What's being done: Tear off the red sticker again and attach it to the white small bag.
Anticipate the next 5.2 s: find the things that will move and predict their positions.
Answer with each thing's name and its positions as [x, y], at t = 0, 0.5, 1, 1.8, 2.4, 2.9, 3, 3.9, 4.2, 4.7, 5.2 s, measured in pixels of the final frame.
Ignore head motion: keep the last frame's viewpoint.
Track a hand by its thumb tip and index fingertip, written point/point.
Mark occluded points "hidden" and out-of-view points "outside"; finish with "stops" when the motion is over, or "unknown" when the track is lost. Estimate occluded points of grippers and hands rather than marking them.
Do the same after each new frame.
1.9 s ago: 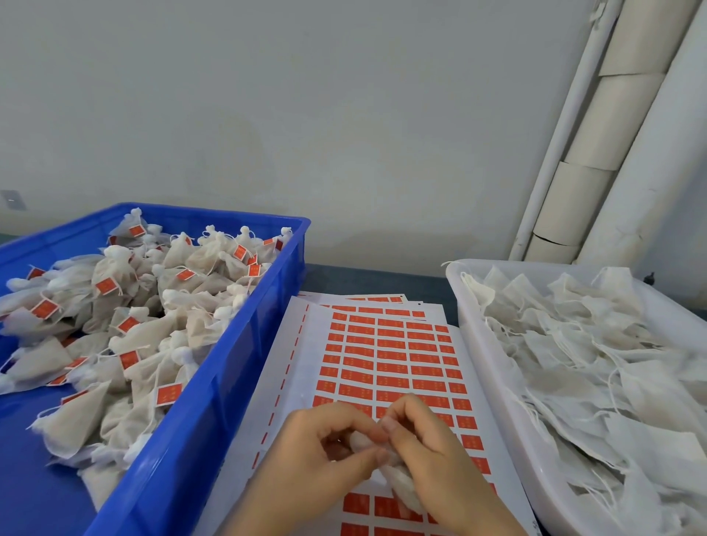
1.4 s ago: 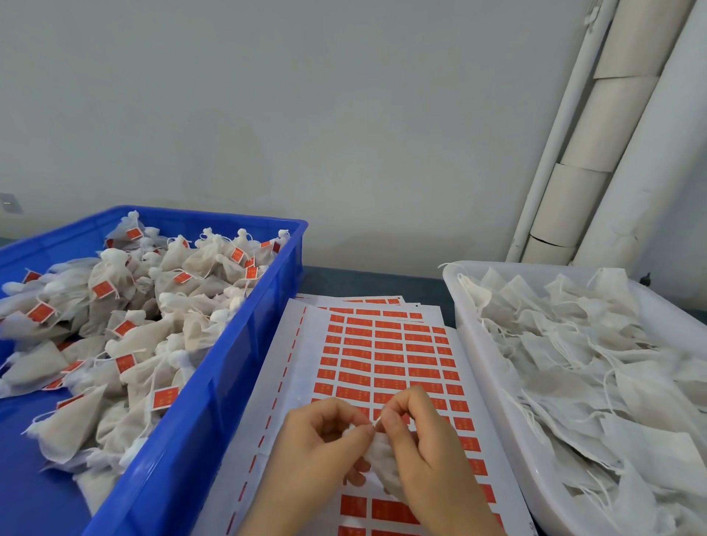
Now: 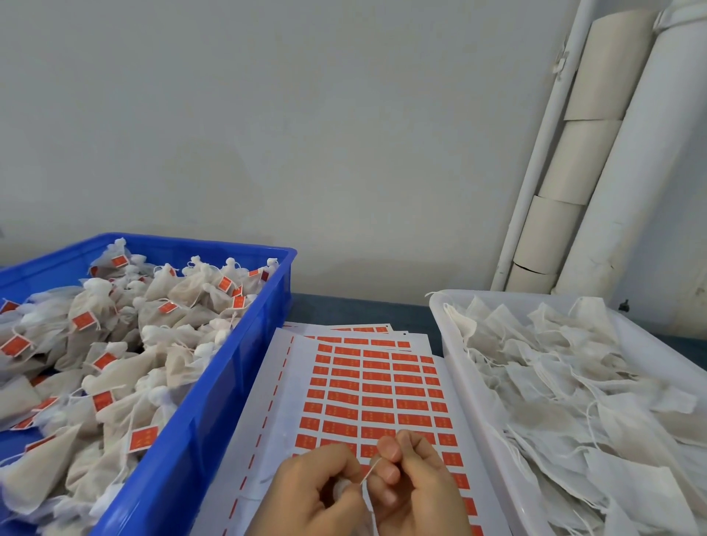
white small drawstring bag: [356, 513] [364, 521] [338, 508] [289, 483] [257, 467] [254, 506] [254, 506] [260, 518] stops
sheet of red stickers: [358, 420] [358, 420] [358, 420] [343, 441] [342, 425] [345, 432] [346, 433] [349, 444] [344, 445] [347, 439] [343, 439]
right hand: [395, 429]/[385, 441] [393, 422]/[378, 432] [378, 416]/[363, 421] [350, 432]/[354, 411] [300, 454]/[294, 413] [285, 474]/[277, 445] [281, 476]/[277, 454] [320, 396]/[339, 389] [297, 480]/[292, 472] [303, 466]/[282, 453] [303, 471]/[294, 466]

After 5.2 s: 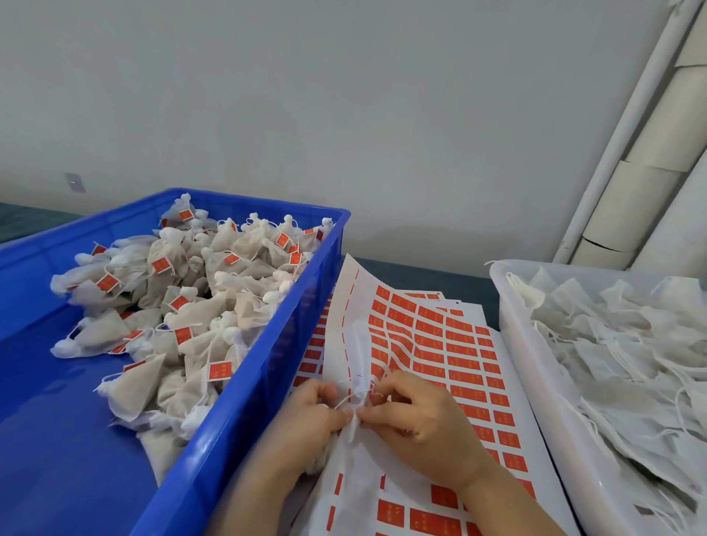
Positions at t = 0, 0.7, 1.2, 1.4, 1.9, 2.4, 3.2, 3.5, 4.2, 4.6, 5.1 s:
white small drawstring bag: [320, 455] [320, 457] [327, 421] [316, 461] [319, 459] [318, 456] stops
left hand: [355, 404]/[348, 400] [355, 403]/[350, 396] [372, 416]/[373, 418] [362, 410]/[373, 422] [354, 413]/[370, 426] [358, 418]/[374, 424] [360, 411]/[370, 413] [329, 369]/[342, 391] [364, 408]/[368, 409] [358, 403]/[362, 404] [355, 399]/[355, 401]
right hand: [362, 418]/[352, 413] [365, 421]/[355, 423] [366, 415]/[354, 389] [365, 413]/[350, 389] [363, 418]/[342, 406] [360, 415]/[353, 411] [368, 427]/[362, 414] [368, 418]/[348, 405] [375, 424]/[372, 425] [412, 452]/[408, 444] [431, 422]/[428, 415]

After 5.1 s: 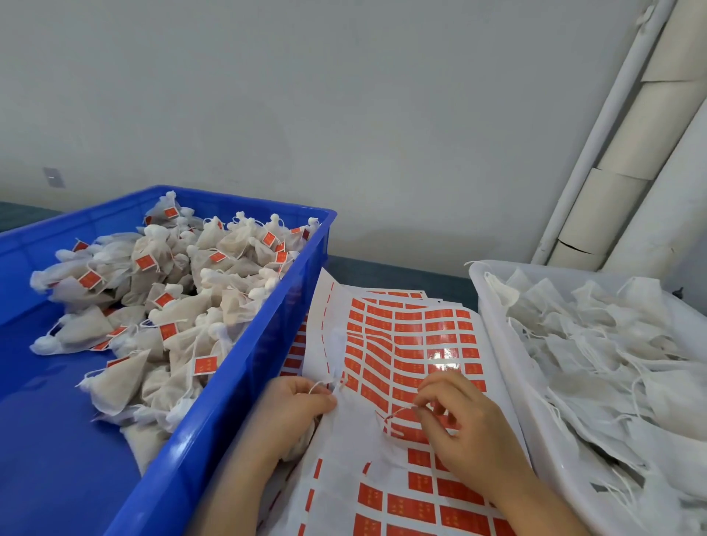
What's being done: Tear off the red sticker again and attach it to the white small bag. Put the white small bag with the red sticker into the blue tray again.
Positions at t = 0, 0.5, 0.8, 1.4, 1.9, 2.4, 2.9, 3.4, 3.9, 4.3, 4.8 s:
red sticker: hidden hidden hidden [353, 383] [355, 390] [356, 406] [361, 406] [359, 410] [352, 413] [342, 414] [324, 402]
left hand: [338, 393]/[338, 395] [339, 390]/[337, 393] [337, 390]/[337, 393] [336, 364]/[327, 378] [365, 395]/[355, 401] [350, 398]/[345, 407] [317, 411]/[329, 409] [350, 384]/[345, 397] [350, 400]/[347, 404] [339, 404]/[337, 410] [325, 391]/[323, 401]
right hand: [410, 413]/[407, 406] [361, 463]/[355, 451] [358, 465]/[353, 458] [346, 396]/[350, 370] [356, 392]/[368, 358] [352, 434]/[372, 378] [366, 402]/[357, 390] [360, 404]/[354, 407] [358, 428]/[367, 377] [356, 434]/[356, 409] [355, 425]/[348, 415]

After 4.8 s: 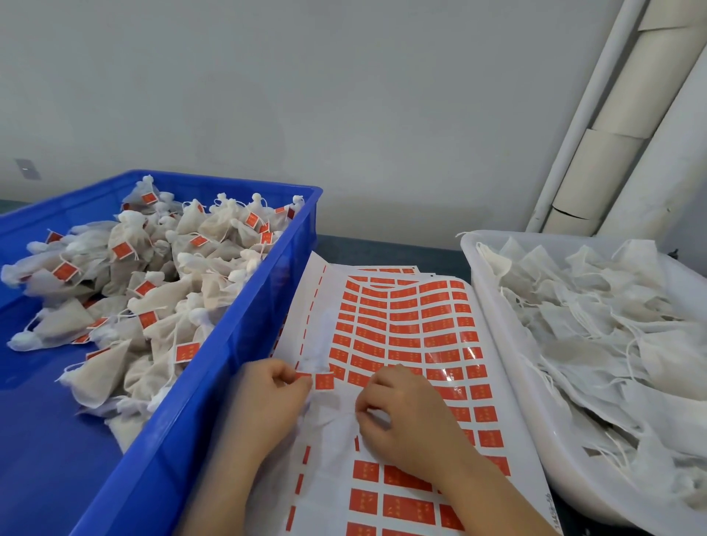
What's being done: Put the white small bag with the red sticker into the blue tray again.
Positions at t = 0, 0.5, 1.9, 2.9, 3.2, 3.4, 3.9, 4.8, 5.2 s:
white small drawstring bag: hidden [313, 426] [345, 457] [385, 452] [387, 458] [387, 462] [389, 464] [381, 453] [379, 452]
red sticker: [315, 381] [367, 368] [415, 388] [387, 381] [384, 382] [385, 383] [386, 384] [377, 374] [369, 366]
left hand: [315, 371]/[314, 381] [351, 363]/[361, 373] [383, 394]/[384, 389] [390, 409]/[396, 350] [395, 415]/[408, 350] [395, 417]/[408, 355] [398, 422]/[409, 354] [392, 382]/[385, 355] [378, 368]/[377, 355]
right hand: [347, 403]/[340, 394] [370, 363]/[363, 356] [406, 385]/[393, 383] [390, 381]/[374, 382] [381, 380]/[373, 379] [381, 378]/[373, 377] [383, 374]/[375, 382] [391, 376]/[381, 360] [386, 380]/[372, 365]

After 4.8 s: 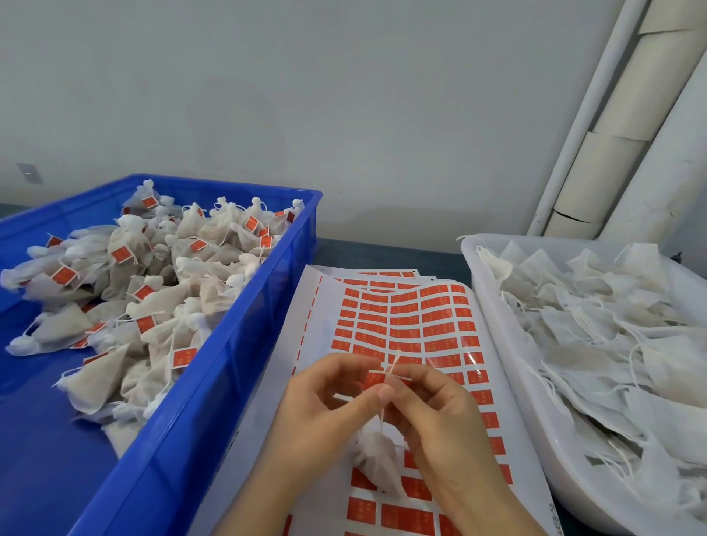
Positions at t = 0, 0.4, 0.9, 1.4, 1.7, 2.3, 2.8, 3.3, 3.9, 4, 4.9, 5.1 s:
white small drawstring bag: [379, 462] [377, 461] [379, 459] [380, 457] [379, 454] [380, 456] [380, 460] [378, 464] [370, 444] [347, 394] [219, 296] [219, 296]
red sticker: [376, 380] [367, 372] [378, 378] [380, 378] [376, 379] [380, 379] [379, 378] [377, 374] [361, 364] [336, 313] [253, 274] [259, 277]
left hand: [390, 389]/[383, 361] [376, 375]/[375, 361] [379, 380]/[387, 360] [377, 383]/[388, 361] [372, 377]/[385, 364] [377, 378]/[390, 368] [379, 377]/[387, 376] [386, 379]/[376, 368] [370, 361]/[377, 362] [335, 340]/[329, 320] [331, 353]/[312, 329] [342, 355]/[331, 342]
right hand: [390, 382]/[380, 366] [384, 387]/[370, 371] [386, 380]/[379, 365] [386, 382]/[386, 365] [385, 383]/[382, 374] [388, 376]/[392, 368] [387, 378]/[383, 374] [373, 373]/[374, 380] [348, 358]/[348, 360] [329, 305]/[324, 311] [259, 262]/[267, 231] [389, 231]/[400, 204]

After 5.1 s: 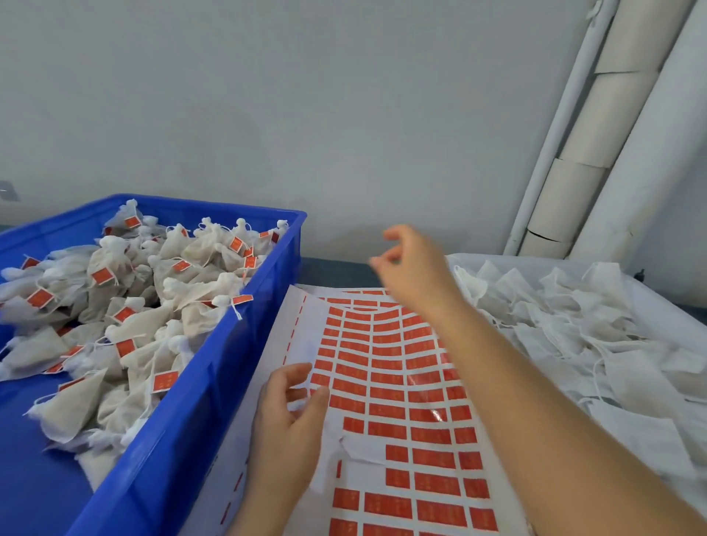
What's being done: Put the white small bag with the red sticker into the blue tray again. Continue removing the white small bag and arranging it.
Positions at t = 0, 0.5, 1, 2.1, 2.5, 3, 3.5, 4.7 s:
white small drawstring bag: hidden [532, 361] [531, 351] [383, 383] [363, 416] [369, 449] [366, 447] [377, 440]
left hand: [325, 375]/[314, 362] [324, 378]/[319, 370] [323, 378]/[320, 373] [350, 386]/[331, 330] [339, 377]/[349, 384] [345, 386]/[351, 383] [294, 360]/[305, 366] [326, 382]/[341, 382]
right hand: [370, 254]/[380, 228] [498, 331]/[492, 331] [518, 297]/[515, 307] [377, 311]/[377, 316] [382, 363]/[375, 364] [345, 399]/[338, 372] [353, 392]/[352, 391] [341, 407]/[345, 390]

